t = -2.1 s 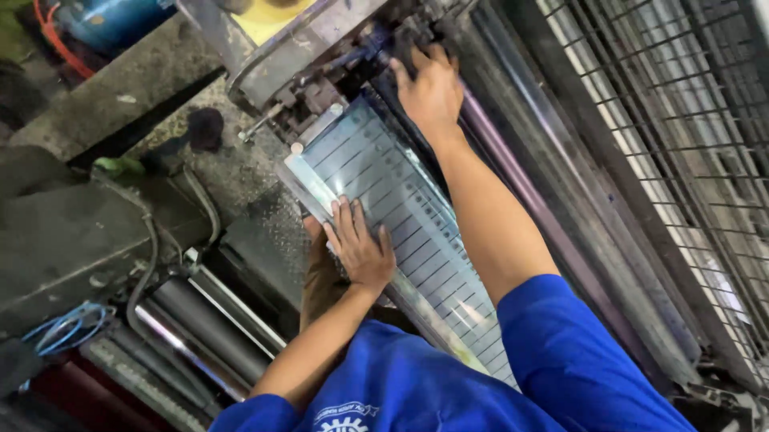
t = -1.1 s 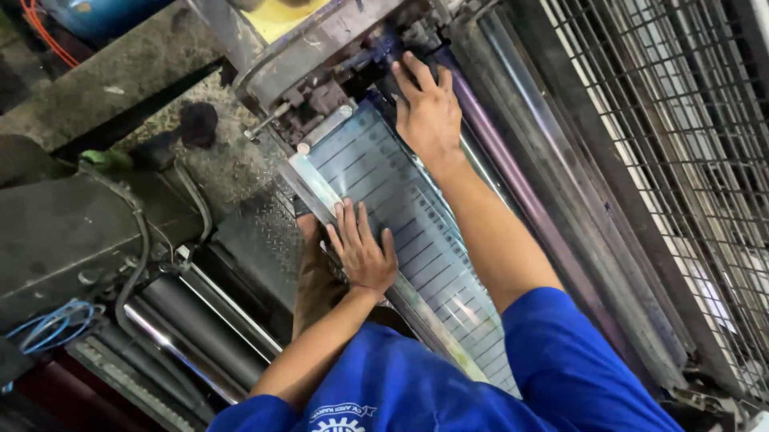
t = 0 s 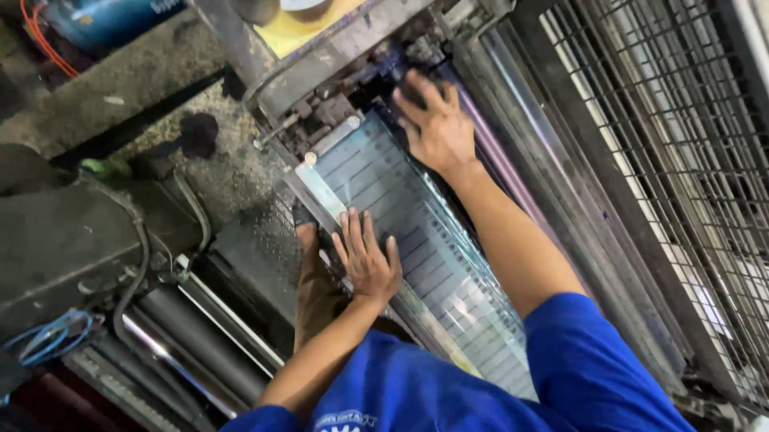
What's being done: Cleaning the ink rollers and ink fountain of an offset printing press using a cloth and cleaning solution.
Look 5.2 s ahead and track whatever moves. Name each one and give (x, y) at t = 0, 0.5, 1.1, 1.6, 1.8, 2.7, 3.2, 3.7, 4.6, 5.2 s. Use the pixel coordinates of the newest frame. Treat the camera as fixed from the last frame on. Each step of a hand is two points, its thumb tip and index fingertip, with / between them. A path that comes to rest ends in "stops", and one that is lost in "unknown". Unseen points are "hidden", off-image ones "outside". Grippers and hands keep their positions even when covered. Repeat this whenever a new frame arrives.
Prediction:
dark cleaning cloth: (418, 98) (413, 102) (419, 113) (571, 321) (600, 354) (637, 403) (516, 227) (421, 87) (347, 91) (318, 133)
left hand: (390, 236)/(362, 211) (389, 237)/(361, 210) (390, 238)/(362, 212) (393, 231)/(367, 206) (396, 230)/(368, 206) (393, 220)/(364, 197) (400, 230)/(370, 204) (395, 234)/(366, 207) (395, 234)/(366, 208) (401, 241)/(368, 208)
right hand: (398, 119)/(391, 89) (400, 120)/(403, 80) (397, 116)/(431, 75) (569, 308)/(587, 295) (598, 340)/(605, 343) (630, 389)/(649, 386) (495, 226)/(532, 205) (398, 101)/(431, 64) (344, 47)/(392, 1) (298, 131)/(317, 69)

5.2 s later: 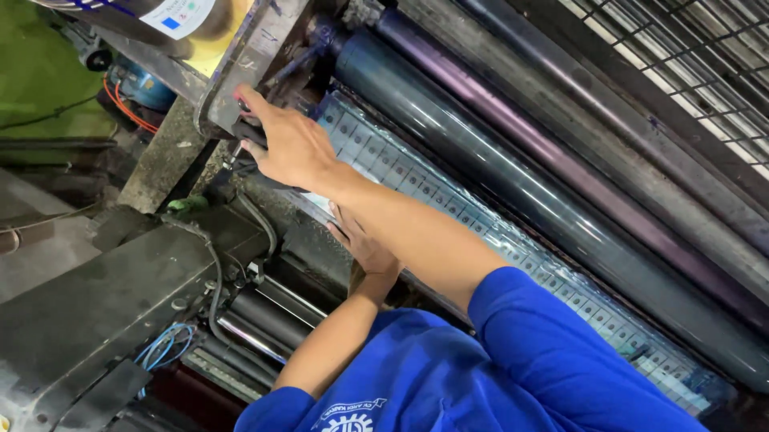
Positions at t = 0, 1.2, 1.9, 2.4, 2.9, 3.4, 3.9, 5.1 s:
dark cleaning cloth: (264, 144) (377, 80) (370, 66) (366, 75) (473, 145) (366, 58) (741, 356) (717, 320)
left hand: (402, 219)/(358, 195) (393, 213)/(353, 194) (390, 212)/(352, 194) (394, 217)/(355, 197) (389, 213)/(353, 195) (394, 213)/(356, 194) (391, 201)/(351, 185) unknown
right hand: (244, 148)/(239, 86) (360, 102)/(379, 35) (366, 83)/(357, 40) (358, 107)/(335, 67) (442, 162)/(476, 110) (348, 78)/(375, 31) (744, 350)/outside (683, 306)/(727, 303)

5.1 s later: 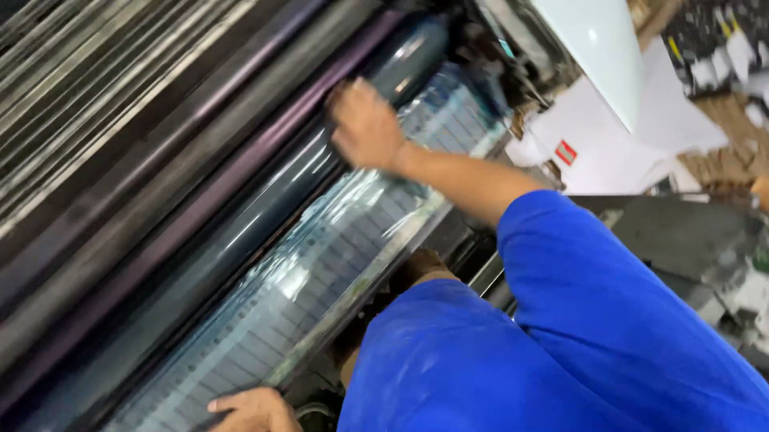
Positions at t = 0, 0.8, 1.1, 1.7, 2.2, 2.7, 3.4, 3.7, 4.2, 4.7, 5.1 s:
dark cleaning cloth: (347, 108) outside (13, 429) (1, 426) (32, 414) outside outside outside outside outside outside
right hand: (334, 135)/(329, 100) outside outside outside outside outside outside outside outside outside outside

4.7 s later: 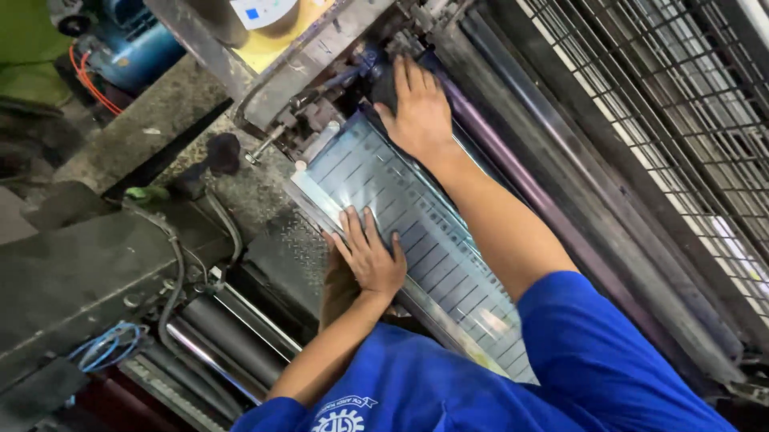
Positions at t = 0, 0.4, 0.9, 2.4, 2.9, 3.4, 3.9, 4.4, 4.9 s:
dark cleaning cloth: (396, 86) (392, 79) (645, 350) (388, 60) (592, 287) (663, 377) (417, 106) (391, 74) (326, 119)
left hand: (396, 234)/(364, 209) (399, 231)/(370, 207) (398, 224)/(363, 201) (397, 224)/(365, 201) (396, 223)/(364, 201) (393, 217)/(361, 197) (390, 224)/(360, 200) (391, 225)/(360, 200) (395, 227)/(364, 201)
right hand: (379, 109)/(403, 58) (373, 99)/(401, 55) (635, 340)/(658, 335) (368, 73)/(394, 39) (574, 283)/(604, 267) (668, 370)/(687, 375) (385, 117)/(421, 79) (375, 85)/(390, 50) (316, 117)/(317, 62)

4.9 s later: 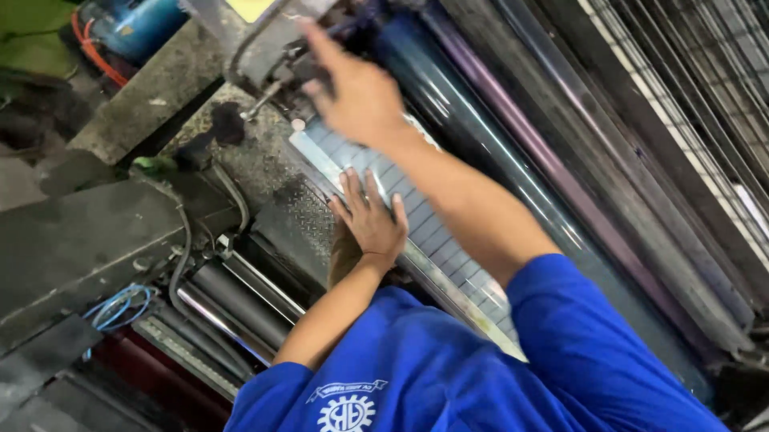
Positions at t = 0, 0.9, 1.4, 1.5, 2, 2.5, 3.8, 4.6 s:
dark cleaning cloth: (327, 84) (303, 119) (458, 115) (433, 80) (421, 60) (385, 20) (534, 189) (683, 372)
right hand: (317, 81)/(317, 22) (286, 102)/(297, 34) (432, 131)/(469, 77) (409, 101)/(447, 46) (400, 86)/(415, 29) (369, 53)/outside (517, 191)/(550, 172) (690, 365)/(705, 366)

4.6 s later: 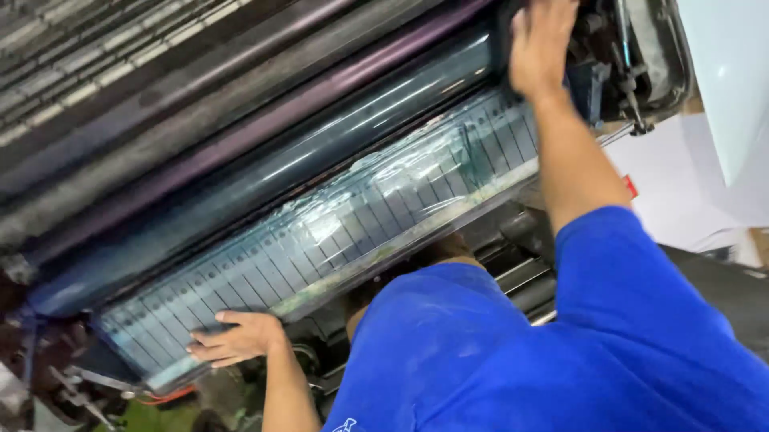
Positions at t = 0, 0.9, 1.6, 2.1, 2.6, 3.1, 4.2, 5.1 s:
dark cleaning cloth: (519, 31) (504, 24) (511, 31) (223, 200) (64, 295) (73, 275) (73, 292) (90, 251)
right hand: (510, 23)/outside (493, 29)/(507, 4) (469, 57)/(484, 46) (221, 218)/(199, 177) (61, 306)/(37, 275) (59, 289)/(44, 262) (92, 310)/(33, 281) (63, 262)/(68, 235)

